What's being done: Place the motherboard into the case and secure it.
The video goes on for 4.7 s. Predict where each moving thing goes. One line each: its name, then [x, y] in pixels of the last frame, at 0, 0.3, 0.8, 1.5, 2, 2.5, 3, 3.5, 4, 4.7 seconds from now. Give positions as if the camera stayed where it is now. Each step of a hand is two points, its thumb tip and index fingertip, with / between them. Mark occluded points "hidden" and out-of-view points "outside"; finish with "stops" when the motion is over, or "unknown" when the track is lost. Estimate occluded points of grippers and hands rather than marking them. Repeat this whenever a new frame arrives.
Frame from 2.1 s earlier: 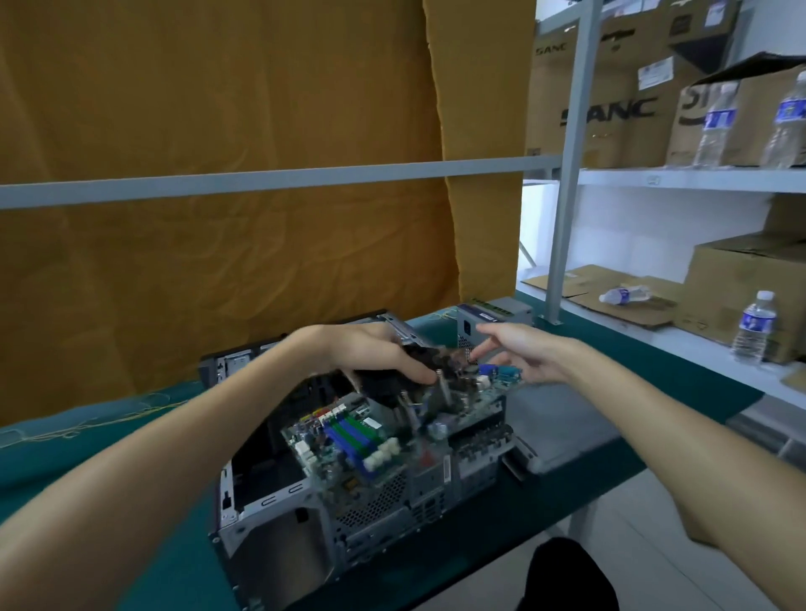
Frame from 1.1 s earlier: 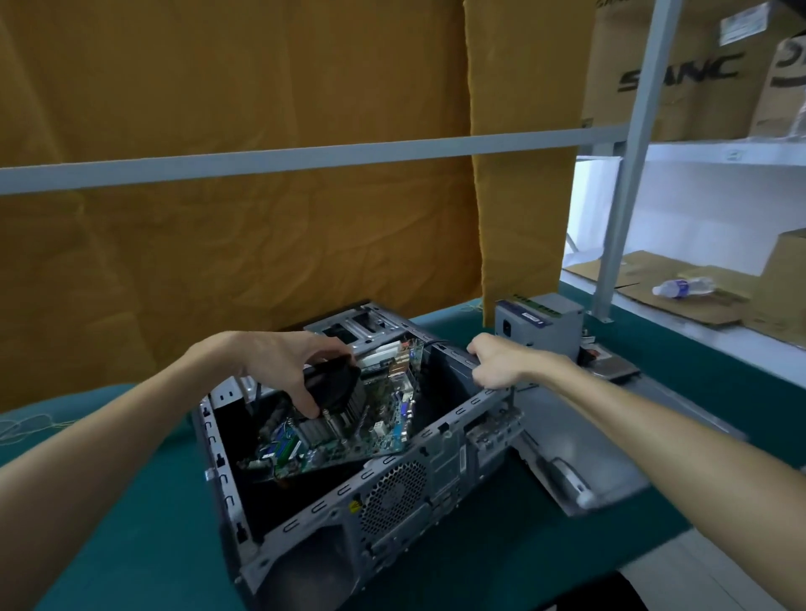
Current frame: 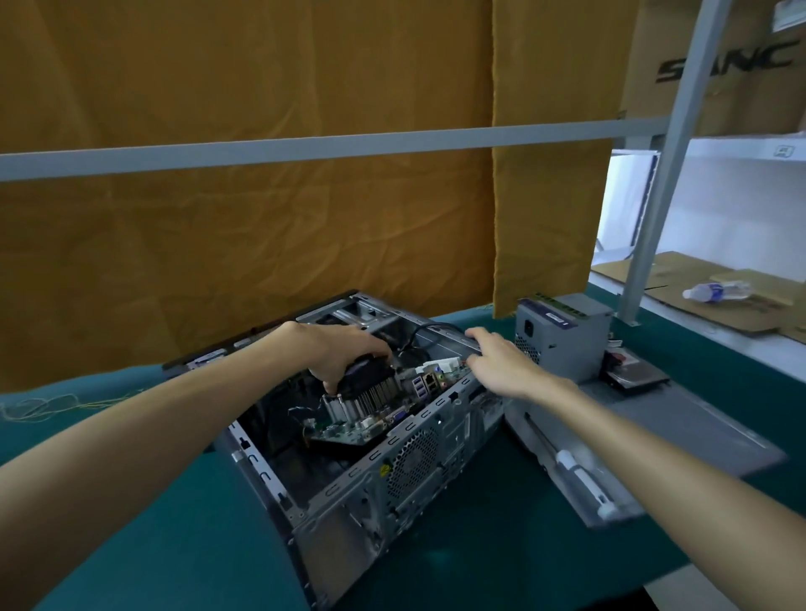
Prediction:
green motherboard with CPU cooler: [371, 406] [366, 424] [361, 422] [363, 413] [362, 423] [363, 430] [357, 422] [355, 425] [371, 423] [355, 433]
open metal computer case: [356, 426] [341, 425] stops
black fan cable with white tag: hidden hidden hidden hidden hidden [384, 495] [377, 463] [366, 433] [371, 423] [371, 423]
left hand: [334, 394]/[384, 356] [338, 397]/[388, 382] [376, 417]/[386, 377] [376, 419]/[347, 392] [370, 414]/[351, 369] [372, 406]/[351, 377] [359, 394]/[343, 361] [366, 392]/[348, 372] [390, 391]/[380, 374] [392, 401]/[398, 402]
right hand: [471, 356]/[465, 329] [464, 361]/[493, 341] [479, 425]/[483, 452] [443, 503]/[419, 509] [409, 366]/[408, 374] [410, 437]/[408, 428] [399, 453]/[427, 444] [390, 423]/[388, 419] [430, 336]/[450, 358] [444, 417]/[396, 465]

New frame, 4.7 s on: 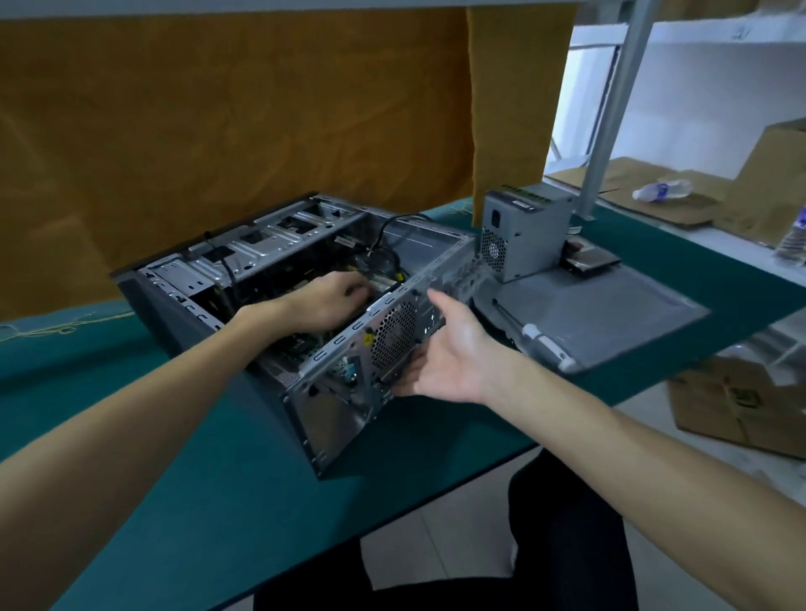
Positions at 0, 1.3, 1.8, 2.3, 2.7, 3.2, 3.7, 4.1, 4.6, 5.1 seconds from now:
green motherboard with CPU cooler: [334, 321] [313, 320] [331, 329] [342, 338] stops
open metal computer case: [315, 315] [277, 321] [311, 325] [318, 322] stops
black fan cable with white tag: [354, 284] [354, 284] [354, 284] [354, 284] [394, 316] [396, 305] [390, 294] [370, 265] [364, 250] [397, 298]
left hand: [368, 286]/[373, 290] [300, 291]/[315, 248] [353, 326]/[358, 293] [330, 353]/[347, 289] [333, 353]/[351, 286] [332, 354]/[351, 286] [332, 352]/[353, 280] [330, 351]/[356, 290] [331, 349]/[351, 290] [330, 352]/[348, 292]
right hand: [421, 294]/[378, 342] [386, 288]/[396, 312] [404, 271]/[432, 262] [365, 277]/[383, 274] [397, 345]/[399, 311] [394, 335]/[392, 300] [405, 294]/[402, 291] [370, 298]/[353, 292] [371, 289]/[364, 294] [395, 324]/[400, 326]

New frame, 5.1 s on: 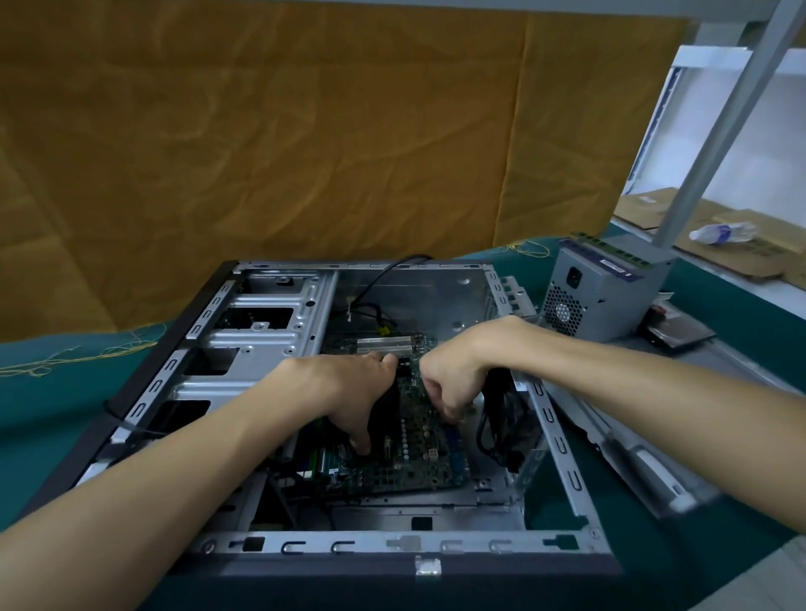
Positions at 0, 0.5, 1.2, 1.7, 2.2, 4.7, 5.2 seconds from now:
black fan cable with white tag: [481, 422] [481, 408] [478, 415] [469, 427] [472, 439] hidden hidden
right hand: [449, 415]/[454, 414] [442, 417]/[430, 428] [444, 425]/[452, 412] [446, 442]/[445, 421] [443, 440]/[450, 429] unknown

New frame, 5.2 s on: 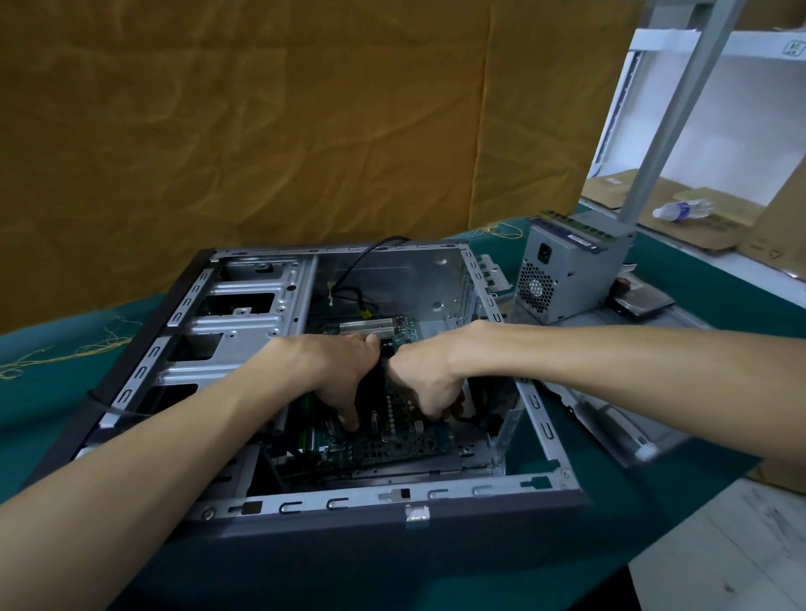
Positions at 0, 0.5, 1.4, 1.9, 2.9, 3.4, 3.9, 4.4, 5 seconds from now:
left hand: [356, 428]/[370, 344] [357, 426]/[371, 341] [434, 415]/[428, 402] [427, 408]/[425, 415] [428, 414]/[413, 409] [423, 415]/[409, 411] [429, 413]/[420, 410] [431, 413]/[423, 413] [424, 408]/[425, 403]

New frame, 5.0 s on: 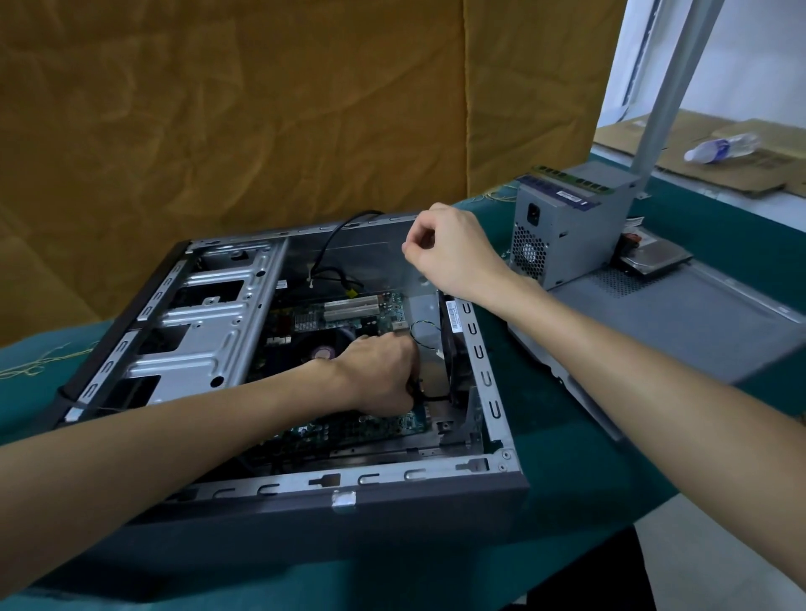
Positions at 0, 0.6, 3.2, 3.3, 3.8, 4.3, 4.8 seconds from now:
left hand: [401, 386]/[397, 381] [363, 392]/[361, 319] [332, 405]/[350, 326] [334, 406]/[352, 314] [338, 405]/[350, 305] [359, 381]/[347, 322] [374, 343]/[348, 309]
right hand: [406, 244]/[409, 254] [368, 291]/[381, 303] [361, 364]/[389, 349] [355, 258]/[366, 264] [388, 307]/[411, 305] [375, 317]/[384, 318] [425, 248]/[474, 222]

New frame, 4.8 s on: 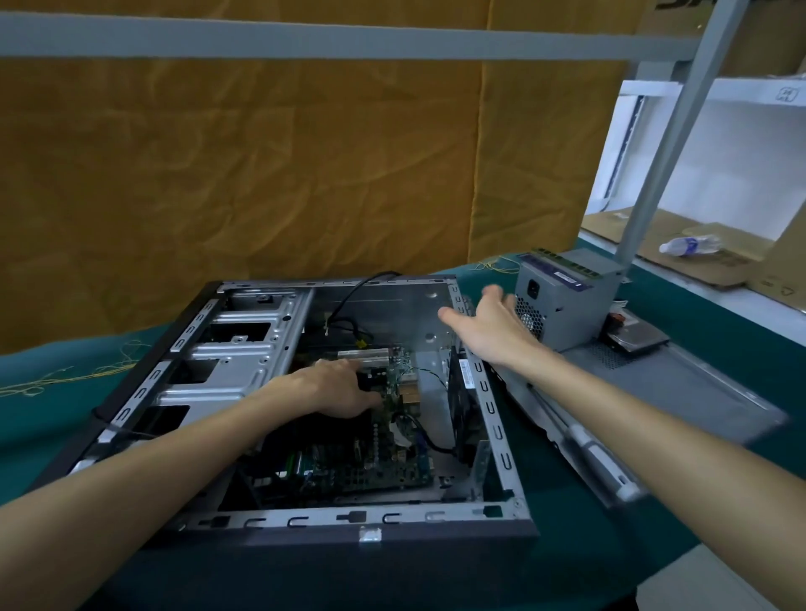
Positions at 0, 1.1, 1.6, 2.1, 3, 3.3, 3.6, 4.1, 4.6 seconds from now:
green motherboard with CPU cooler: [353, 426] [377, 422] [376, 421] [377, 423] [376, 422] [375, 421] stops
black cable bundle with yellow connector: [351, 331] [351, 331] [353, 331] [349, 332] [347, 323] [358, 345] stops
left hand: [385, 393]/[360, 358] [423, 390]/[385, 365] [432, 420]/[387, 360] [427, 420]/[392, 363] [407, 435]/[395, 360] [409, 435]/[393, 364] [429, 422]/[395, 367] [423, 401]/[391, 372] [356, 339]/[357, 342]
right hand: [440, 310]/[482, 291] [447, 312]/[465, 322] [379, 330]/[390, 335] [364, 337]/[358, 327] [350, 308]/[344, 306] [373, 287]/[370, 292] [447, 286]/[466, 280] [439, 306]/[461, 323] [450, 313]/[464, 322]

